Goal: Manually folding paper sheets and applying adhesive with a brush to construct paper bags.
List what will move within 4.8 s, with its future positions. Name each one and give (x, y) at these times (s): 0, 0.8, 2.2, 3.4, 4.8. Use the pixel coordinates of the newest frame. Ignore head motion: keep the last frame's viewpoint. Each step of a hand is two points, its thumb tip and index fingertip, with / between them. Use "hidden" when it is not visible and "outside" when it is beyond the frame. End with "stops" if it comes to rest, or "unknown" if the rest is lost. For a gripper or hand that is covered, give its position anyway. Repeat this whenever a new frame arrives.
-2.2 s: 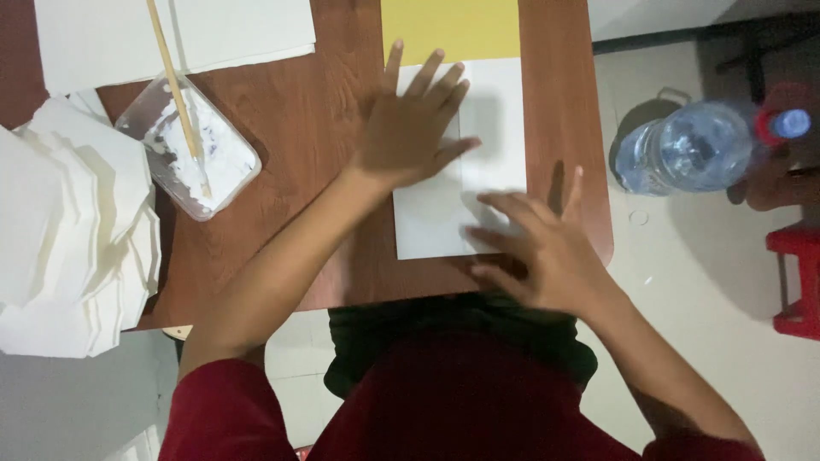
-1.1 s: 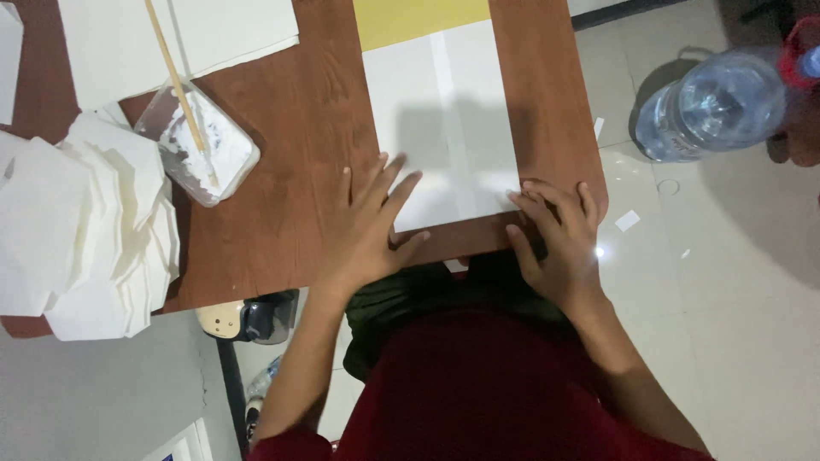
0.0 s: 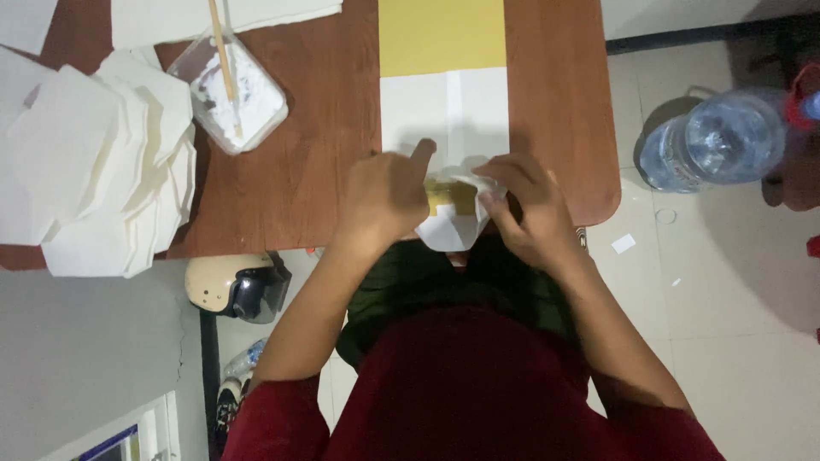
white folded paper bag: (447, 147) (439, 157) (430, 123) (436, 132) (426, 127)
left hand: (416, 192)/(432, 154) (443, 202)/(438, 184) (442, 141)/(444, 136) (461, 149)/(473, 149) (409, 140)/(414, 158)
right hand: (483, 188)/(478, 174) (477, 173)/(471, 192) (486, 153)/(475, 154) (478, 156)/(472, 160) (457, 139)/(461, 155)

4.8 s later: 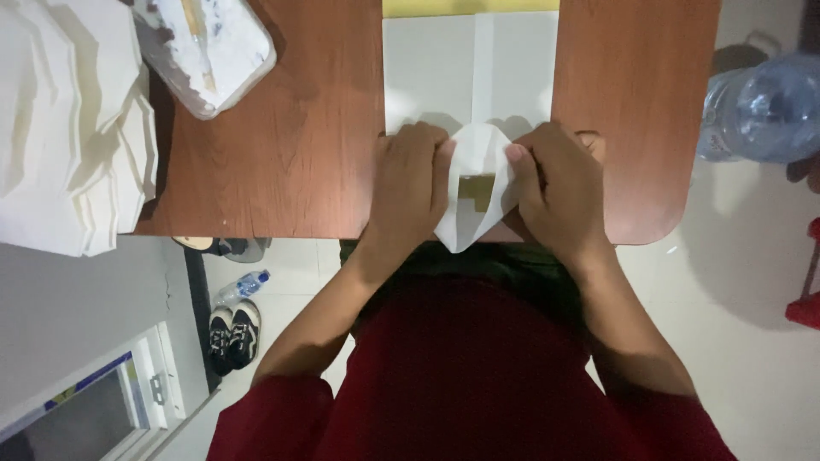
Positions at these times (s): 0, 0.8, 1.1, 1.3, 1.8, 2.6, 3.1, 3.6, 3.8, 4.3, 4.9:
left hand: (448, 140)/(448, 155) (465, 144)/(444, 159) (475, 153)/(448, 147) (482, 190)/(464, 155) (471, 185)/(483, 146) (464, 169)/(480, 114) (468, 153)/(476, 106) (474, 116)/(474, 116) (473, 112)/(473, 117) (460, 94)/(457, 104) (452, 132)/(455, 116)
right hand: (512, 144)/(509, 158) (512, 162)/(520, 177) (514, 163)/(518, 169) (528, 163)/(522, 161) (540, 154)/(523, 153) (531, 158)/(526, 144) (524, 153)/(523, 139) (522, 153)/(519, 141) (513, 149)/(513, 139) (495, 126)/(507, 135) (500, 135)/(513, 118)

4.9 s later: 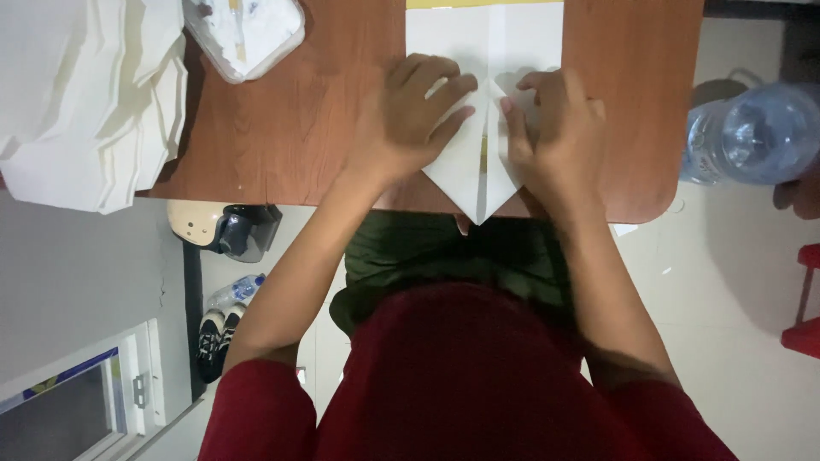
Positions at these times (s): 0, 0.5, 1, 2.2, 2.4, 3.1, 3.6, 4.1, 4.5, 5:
white folded paper bag: (483, 101) (482, 105) (484, 94) (493, 84) (489, 88) (494, 91) (505, 75) (490, 71) (485, 80) (469, 98)
wooden glue brush: (237, 26) (237, 26) (237, 26) (237, 26) (237, 26) (237, 26) (237, 26) (237, 26) (237, 26) outside
left hand: (464, 101)/(468, 86) (485, 80)/(470, 92) (479, 85)/(475, 72) (460, 119)/(489, 70) (459, 120)/(488, 71) (462, 120)/(493, 72) (470, 118)/(498, 57) (457, 114)/(503, 54) (462, 115)/(493, 51) (463, 122)/(433, 111)
right hand: (508, 105)/(520, 90) (500, 83)/(508, 101) (506, 90)/(512, 90) (464, 192)/(457, 147) (465, 261)/(466, 200) (500, 250)/(494, 233) (519, 158)/(524, 112) (502, 87)/(512, 75) outside outside

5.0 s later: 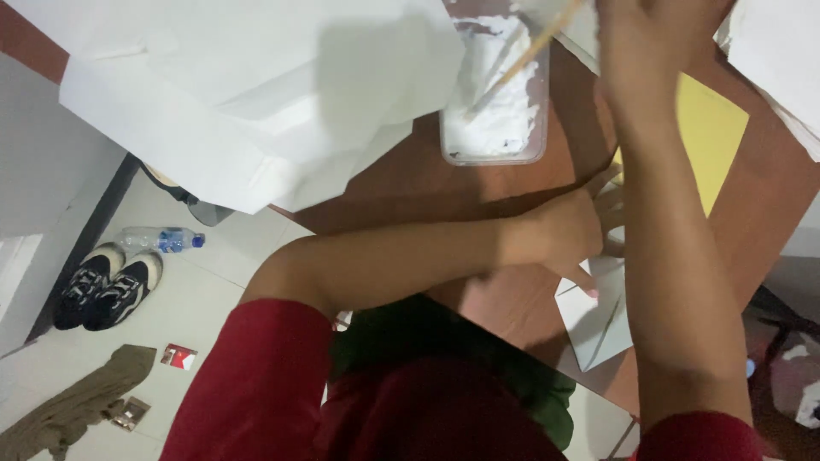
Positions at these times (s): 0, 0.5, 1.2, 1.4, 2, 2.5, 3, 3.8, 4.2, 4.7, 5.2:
white folded paper bag: (610, 282) (616, 273) (612, 277) (626, 272) (644, 273) (645, 273) (649, 277) (653, 277) (650, 275) (641, 276) (638, 277)
wooden glue brush: (557, 26) (629, 136) (658, 126) (719, 183) (742, 404) (707, 439) (719, 443) (733, 439) (726, 447) (746, 438) (744, 438)
left hand: (600, 300)/(559, 258) (607, 296)/(605, 250) (600, 297)/(658, 237) (596, 295)/(655, 261) (599, 295)/(648, 265) (598, 305)/(649, 263) (603, 309)/(652, 263) (608, 313)/(655, 264) (598, 311)/(654, 263) (602, 310)/(639, 268) (598, 311)/(638, 266)
right hand: outside (613, 128)/(597, 138) (713, 129)/(704, 130) (802, 213)/(782, 192) (777, 424)/(752, 411) (704, 409)/(678, 387) (724, 420)/(682, 389) (742, 418)/(715, 396) (726, 417)/(690, 386) (760, 430)/(732, 402) (751, 418)/(721, 391)

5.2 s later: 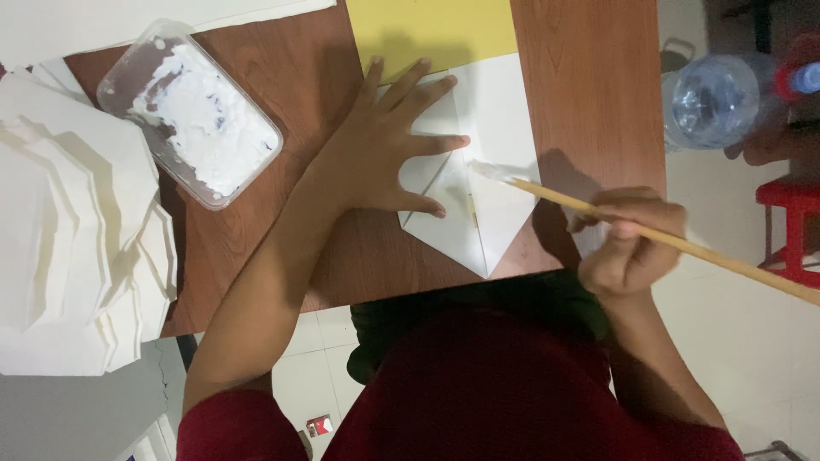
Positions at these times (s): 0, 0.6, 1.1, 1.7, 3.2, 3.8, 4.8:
wooden glue brush: (660, 237) (650, 220) (619, 246) (628, 236) (654, 226) (625, 217) (658, 231)
left hand: (449, 220)/(465, 145) (447, 219)/(466, 144) (440, 223)/(461, 131) (443, 224)/(468, 138) (437, 223)/(450, 149) (438, 222)/(448, 142) (441, 222)/(458, 141)
right hand: (624, 225)/(602, 210) (610, 201)/(572, 206) (562, 222)/(551, 231) (586, 228)/(572, 216) (622, 212)/(589, 211) (586, 197)/(575, 193) (663, 228)/(636, 218)

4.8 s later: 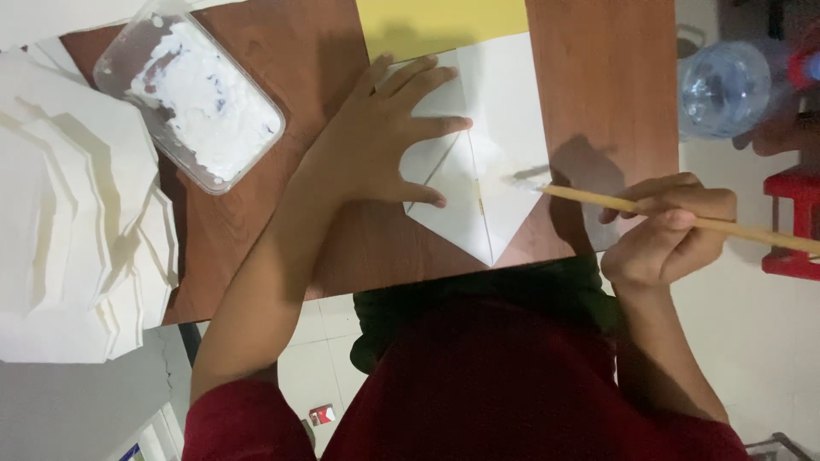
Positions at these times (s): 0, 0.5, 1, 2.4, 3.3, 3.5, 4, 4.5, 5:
white folded paper bag: (470, 141) (470, 143) (469, 145) (458, 157) (463, 148) (464, 148) (468, 147) stops
wooden glue brush: (673, 218) (687, 200) (546, 25) (181, 68) stops
left hand: (447, 210)/(465, 126) (446, 208)/(465, 129) (477, 162)/(468, 127) (471, 129)/(459, 120) (471, 123)/(469, 126) (474, 129)/(473, 127) (455, 159)/(479, 125) (444, 162)/(474, 116) (473, 130)/(472, 80)
right hand: (680, 213)/(650, 204) (693, 192)/(664, 186) (587, 33)/(591, 18) (476, 254)/(468, 222) (466, 254)/(460, 207) (469, 250)/(467, 212) (474, 251)/(467, 211) (478, 252)/(467, 216) (477, 253)/(468, 208)

